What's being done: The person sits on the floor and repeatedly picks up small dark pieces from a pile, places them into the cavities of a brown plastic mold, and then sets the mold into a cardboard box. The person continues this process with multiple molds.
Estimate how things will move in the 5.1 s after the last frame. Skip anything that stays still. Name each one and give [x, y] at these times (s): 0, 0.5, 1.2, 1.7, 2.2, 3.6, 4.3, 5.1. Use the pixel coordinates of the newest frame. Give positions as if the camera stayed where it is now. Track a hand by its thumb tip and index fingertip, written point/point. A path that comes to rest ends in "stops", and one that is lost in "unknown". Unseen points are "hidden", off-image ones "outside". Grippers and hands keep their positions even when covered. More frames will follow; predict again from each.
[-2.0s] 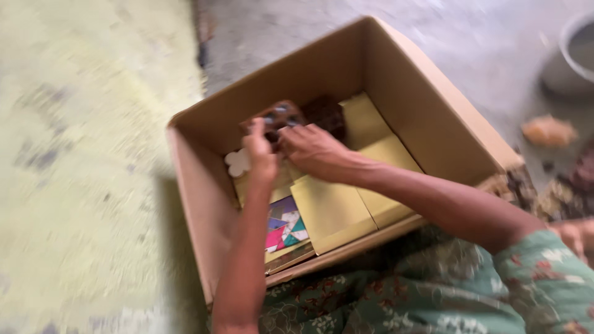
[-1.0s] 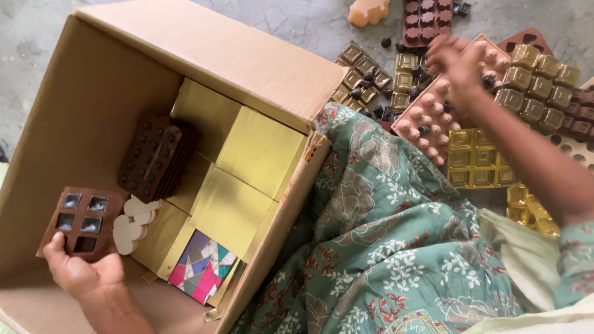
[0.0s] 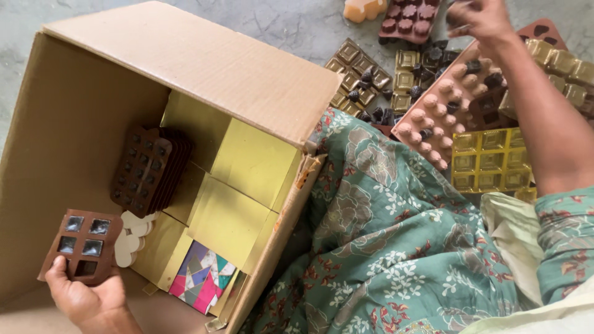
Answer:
handful of small dark pieces: [457, 17] hidden hidden [476, 61] hidden [493, 54] [463, 81] hidden
right hand: [452, 9]/[452, 1] [430, 47]/[445, 38] [415, 42]/[424, 26] [473, 33]/[476, 41] [415, 46]/[433, 41] [519, 30]/[493, 32] [436, 92]/[446, 85] [412, 70]/[418, 65]

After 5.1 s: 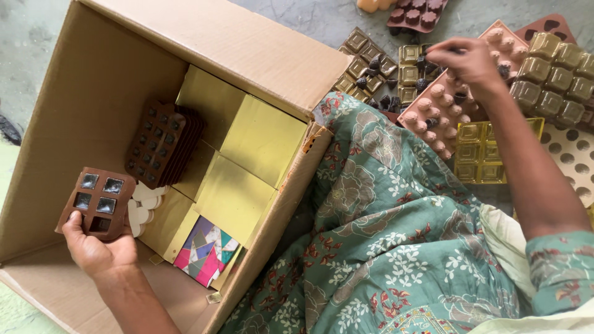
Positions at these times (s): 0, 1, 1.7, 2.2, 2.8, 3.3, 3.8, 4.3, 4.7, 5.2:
brown silicone mold with square cavities: [96, 203] [120, 194] [130, 184] [112, 182] [90, 208] [87, 217] [90, 211] [94, 214] [95, 213] [98, 211]
handful of small dark pieces: hidden [319, 16] [263, 163] [238, 231] [92, 170] [90, 197] [99, 186] hidden hidden hidden
left hand: [73, 216]/[74, 199] [97, 206]/[101, 195] [106, 192]/[105, 184] [86, 194]/[87, 185] [72, 223]/[72, 211] [79, 213]/[78, 200] [83, 209]/[83, 198] [76, 222]/[93, 198] stops
right hand: [430, 59]/[436, 54] [298, 44]/[298, 19] [272, 227]/[273, 222] [251, 244]/[249, 233] [91, 197]/[72, 180] [95, 213]/[63, 205] [93, 209]/[93, 190] [105, 231]/[97, 223] [108, 230]/[101, 220] [113, 224]/[105, 218]

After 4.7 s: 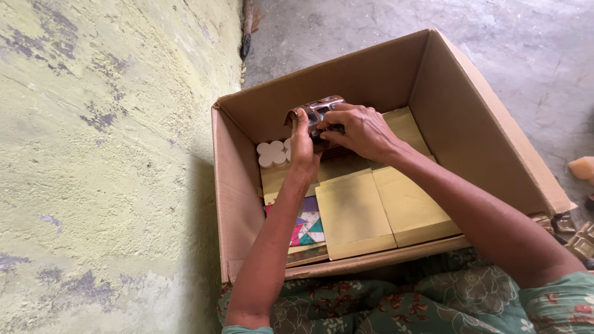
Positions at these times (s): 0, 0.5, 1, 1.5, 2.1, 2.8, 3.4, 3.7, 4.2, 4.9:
brown silicone mold with square cavities: [316, 119] [321, 119] [324, 118] [324, 119] [329, 120] [326, 120] [340, 139] [343, 134] [341, 109] [338, 120]
handful of small dark pieces: hidden hidden hidden [336, 126] [382, 101] [378, 109] [379, 85] [375, 79] [391, 72] [380, 97]
left hand: [297, 112]/[315, 109] [302, 111]/[317, 108] [308, 111]/[324, 109] [307, 112]/[324, 111] [311, 121]/[316, 110] [323, 117]/[315, 98] [335, 137]/[334, 116] [345, 167]/[344, 143] [309, 126]/[310, 124] [308, 123]/[303, 124]
right hand: [324, 137]/[324, 127] [329, 137]/[329, 128] [329, 137]/[330, 128] [322, 134]/[325, 126] [370, 87]/[374, 79] [359, 102]/[360, 97] [362, 100]/[366, 92] [357, 95]/[363, 87] [381, 71]/[382, 68] [372, 108]/[375, 98]

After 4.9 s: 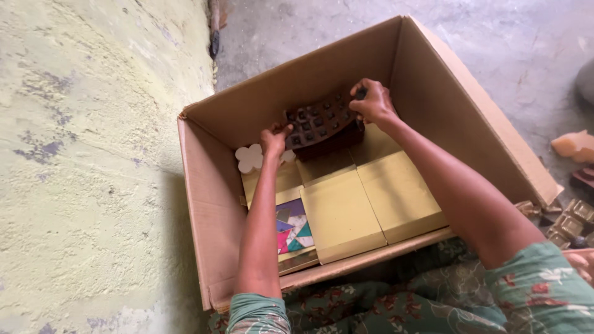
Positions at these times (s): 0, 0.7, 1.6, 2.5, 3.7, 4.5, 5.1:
brown silicone mold with square cavities: [320, 121] [319, 118] [319, 118] [323, 120] [365, 136] stops
handful of small dark pieces: [360, 94] [364, 96] [360, 108] hidden hidden [332, 218] [329, 213]
left hand: [291, 125]/[285, 126] [290, 127]/[285, 128] [283, 128]/[279, 124] [293, 128]/[291, 129] [302, 194]/[318, 184] [320, 195]/[329, 203] [319, 192]/[325, 201]
right hand: [353, 105]/[355, 95] [356, 108]/[359, 98] [356, 121]/[356, 112] [358, 118]/[356, 109] [313, 221]/[312, 211] outside/[591, 328] outside

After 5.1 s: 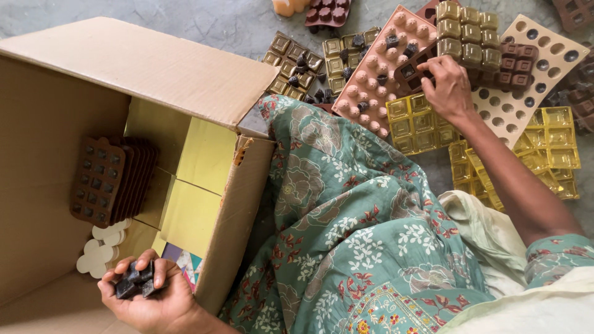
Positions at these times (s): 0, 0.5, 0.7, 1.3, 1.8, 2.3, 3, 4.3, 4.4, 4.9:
brown silicone mold with square cavities: [415, 72] [411, 74] [417, 78] [404, 28] outside [29, 247] [12, 269] [46, 251] [31, 256] [52, 256]
handful of small dark pieces: [135, 280] [139, 284] [138, 287] [141, 285] [67, 285] [81, 274] [87, 265] [85, 275] [74, 282] [84, 270]
olive-gold plastic mold with large squares: [468, 36] [467, 25] [465, 21] hidden hidden hidden hidden hidden hidden hidden
left hand: [101, 284]/[116, 282] [103, 288]/[117, 286] [103, 292]/[111, 286] [108, 286]/[109, 281] outside/[43, 250] [12, 274]/[57, 244] [29, 273]/[52, 253] [39, 266]/[64, 245] [25, 275]/[50, 253] [35, 264]/[44, 246]
right hand: [426, 78]/[421, 69] [434, 70]/[415, 52] [430, 55]/[425, 53] [424, 6]/[425, 7] outside outside/[1, 216] [17, 250]/[11, 230] [8, 228]/[21, 217] [10, 232]/[19, 217] outside

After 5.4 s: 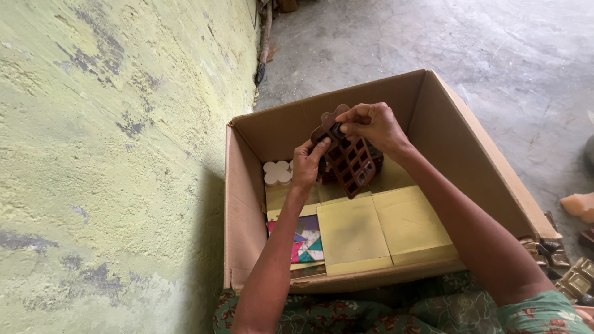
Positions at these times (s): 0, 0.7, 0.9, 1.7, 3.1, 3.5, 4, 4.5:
brown silicone mold with square cavities: [345, 152] [346, 154] [339, 146] [309, 131] [336, 148] [343, 146] [357, 121] [343, 138]
handful of small dark pieces: [322, 168] [323, 169] [322, 167] [312, 159] [326, 166] [318, 166] [320, 162] [329, 167]
left hand: [327, 140]/[334, 143] [330, 141]/[336, 150] [318, 138]/[329, 144] [297, 138]/[309, 139] [329, 140]/[332, 142] [318, 137]/[324, 136] [319, 141]/[319, 127] [326, 145]/[332, 146]
right hand: [343, 127]/[341, 121] [340, 134]/[339, 113] [340, 124]/[348, 95] [321, 156]/[317, 148] [335, 133]/[336, 127] [344, 125]/[349, 113] [358, 100]/[364, 89] [348, 107]/[356, 87]

